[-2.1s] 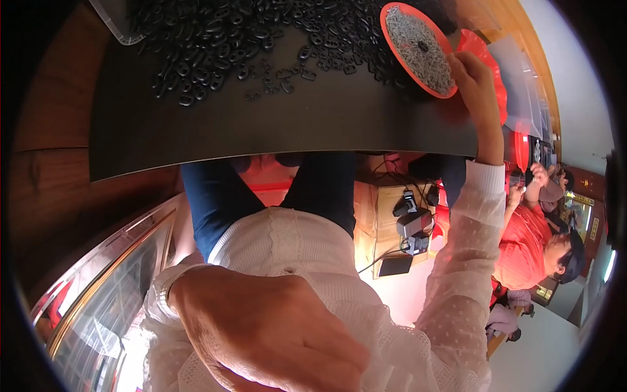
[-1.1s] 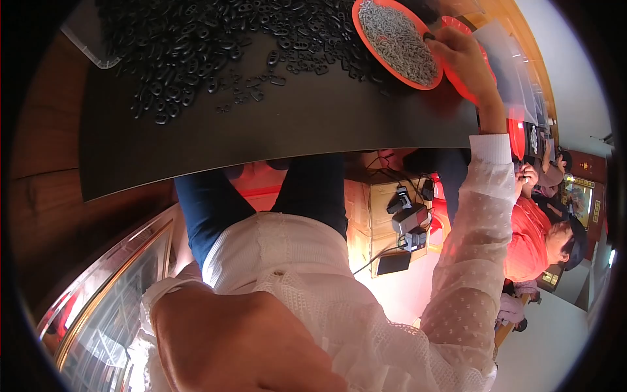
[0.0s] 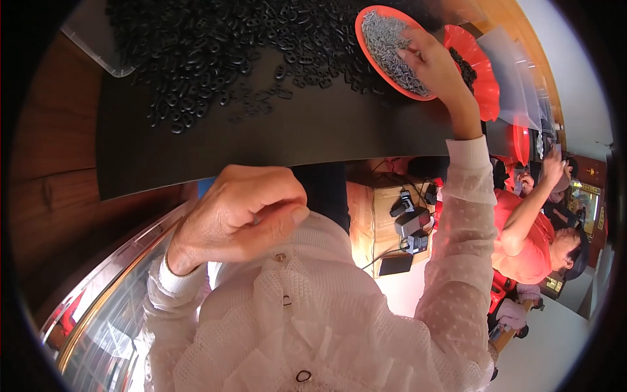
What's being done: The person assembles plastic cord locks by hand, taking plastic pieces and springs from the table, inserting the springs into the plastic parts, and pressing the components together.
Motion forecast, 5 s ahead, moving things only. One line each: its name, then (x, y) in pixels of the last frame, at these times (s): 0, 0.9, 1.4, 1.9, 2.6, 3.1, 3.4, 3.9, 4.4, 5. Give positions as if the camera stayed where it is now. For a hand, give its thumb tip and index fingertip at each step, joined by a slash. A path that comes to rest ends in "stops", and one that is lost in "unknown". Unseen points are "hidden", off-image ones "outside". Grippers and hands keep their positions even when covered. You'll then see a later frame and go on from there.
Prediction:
black plastic cord lock plunger: hidden (311, 67) (296, 84) (275, 109) (267, 118) (263, 124) (263, 127) (269, 126) (278, 123) (269, 134)
left hand: (293, 212)/(290, 211) (294, 168)/(284, 173) (289, 160)/(283, 167) (279, 118)/(284, 132) (273, 140)/(274, 143) (259, 124)/(267, 132) (259, 125)/(265, 134) (265, 126)/(272, 127) (273, 127)/(276, 138) (264, 133)/(272, 142)
right hand: (399, 51)/(405, 36) (318, 74)/(315, 61) (310, 92)/(307, 86) (291, 124)/(287, 103) (281, 127)/(298, 124) (341, 56)/(344, 53) (378, 51)/(379, 50) (381, 47)/(386, 47) (402, 38)/(403, 38) (396, 38)/(402, 43)

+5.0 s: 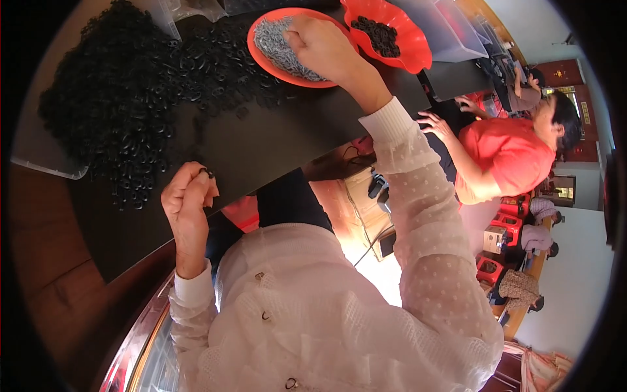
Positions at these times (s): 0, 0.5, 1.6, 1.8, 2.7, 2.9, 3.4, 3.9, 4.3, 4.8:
black plastic cord lock plunger: (207, 172) (206, 156) (210, 155) (211, 157) (209, 160) (212, 163) (213, 163) (214, 163) (215, 160) (207, 148)
small metal spring: hidden (240, 84) (207, 150) (208, 153) (206, 157) (210, 160) (214, 158) (218, 157) (219, 155) (209, 142)
black oval cord lock housing: hidden hidden hidden hidden hidden hidden hidden hidden (169, 111) (182, 117)
left hand: (202, 174)/(211, 178) (204, 162)/(215, 165) (204, 162)/(211, 171) (204, 162)/(211, 171) (205, 166)/(208, 178) (206, 168)/(210, 179) (208, 172)/(210, 184) (209, 175)/(214, 179) (211, 169)/(213, 176) (201, 153)/(217, 153)
right hand: (288, 35)/(297, 37) (244, 66)/(244, 82) (201, 142)/(218, 142) (202, 149)/(222, 147) (207, 156)/(216, 152) (210, 157)/(218, 151) (216, 159)/(221, 156) (176, 109)/(171, 104) (171, 110)/(169, 102) (185, 136)/(181, 134)

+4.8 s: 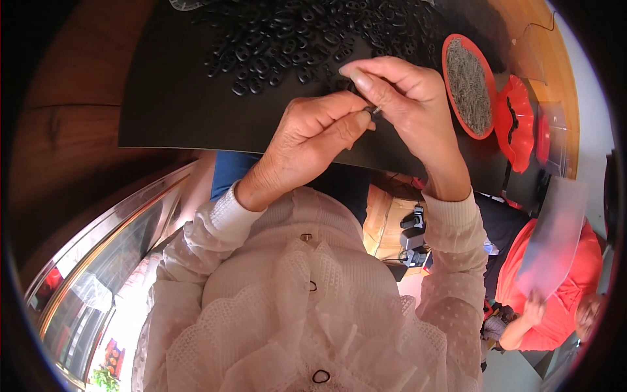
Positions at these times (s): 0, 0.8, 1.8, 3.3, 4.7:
black plastic cord lock plunger: (370, 113) (365, 120) (367, 128) (369, 127) hidden
black oval cord lock housing: (350, 54) (388, 104) (377, 125) (376, 127) hidden
left hand: (366, 114)/(372, 124) (354, 112)/(360, 126) (358, 129)/(356, 139) (363, 115)/(366, 127) (358, 130)/(340, 144)
right hand: (356, 81)/(348, 73) (397, 93)/(390, 116) (378, 116)/(388, 129) (367, 143)/(381, 118) (350, 151)/(377, 136)

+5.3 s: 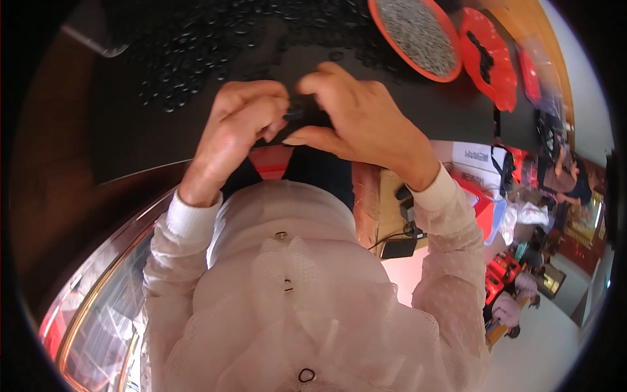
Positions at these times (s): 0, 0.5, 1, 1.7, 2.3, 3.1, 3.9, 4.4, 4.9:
black plastic cord lock plunger: (291, 111) (291, 111) (466, 34) hidden hidden hidden hidden hidden hidden
black oval cord lock housing: (298, 112) (297, 111) (463, 30) hidden hidden hidden hidden hidden hidden
left hand: (272, 105)/(271, 123) (276, 109)/(271, 130) (292, 108)/(266, 133) (297, 112)/(270, 131) (301, 112)/(275, 129) (295, 152)/(287, 154) (84, 327)/(77, 299) (117, 315)/(111, 305) (182, 199)/(181, 192)
right hand: (289, 140)/(311, 96) (287, 125)/(306, 107) (468, 44)/(469, 41) (321, 28)/(311, 13) (298, 31)/(292, 22) (289, 39)/(279, 31) (521, 101)/(515, 71) (537, 165)/(544, 152) (341, 60)/(333, 43)

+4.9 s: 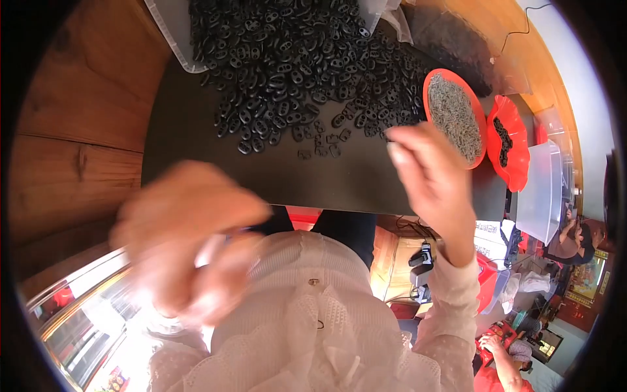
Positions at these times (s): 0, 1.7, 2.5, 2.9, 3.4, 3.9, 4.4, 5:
black plastic cord lock plunger: hidden (353, 170) (368, 173) (369, 175) (367, 175) (368, 161) (366, 162) (362, 165)
left hand: (279, 242)/(280, 237) (350, 178)/(352, 180) (363, 175)/(357, 179) (363, 176)/(358, 181) (355, 174)/(361, 180) (368, 164)/(367, 173) (362, 164)/(366, 173) (358, 166)/(361, 177)
right hand: (411, 153)/(409, 139) (362, 176)/(373, 171) (454, 116)/(459, 117) (455, 120)/(461, 122) (459, 121)/(461, 122) (461, 118)/(454, 122) (412, 127)/(409, 136) (463, 108)/(465, 117)

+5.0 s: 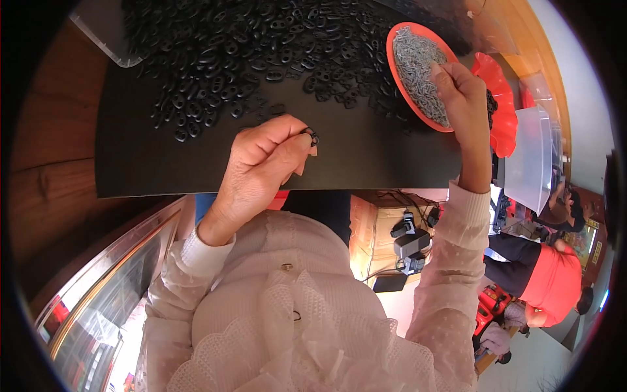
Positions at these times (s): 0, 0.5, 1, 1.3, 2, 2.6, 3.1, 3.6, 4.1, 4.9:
small metal spring: hidden hidden hidden hidden hidden hidden hidden (334, 133) (313, 135) (314, 133)
right hand: (436, 65)/(438, 76) (424, 88)/(429, 85) (423, 68)/(428, 69) (430, 68)/(432, 74) (338, 105)/(344, 116) (425, 95)/(432, 93) (435, 80)/(439, 85) (339, 126)/(351, 127) (320, 134)/(333, 134) (319, 134)/(332, 135)

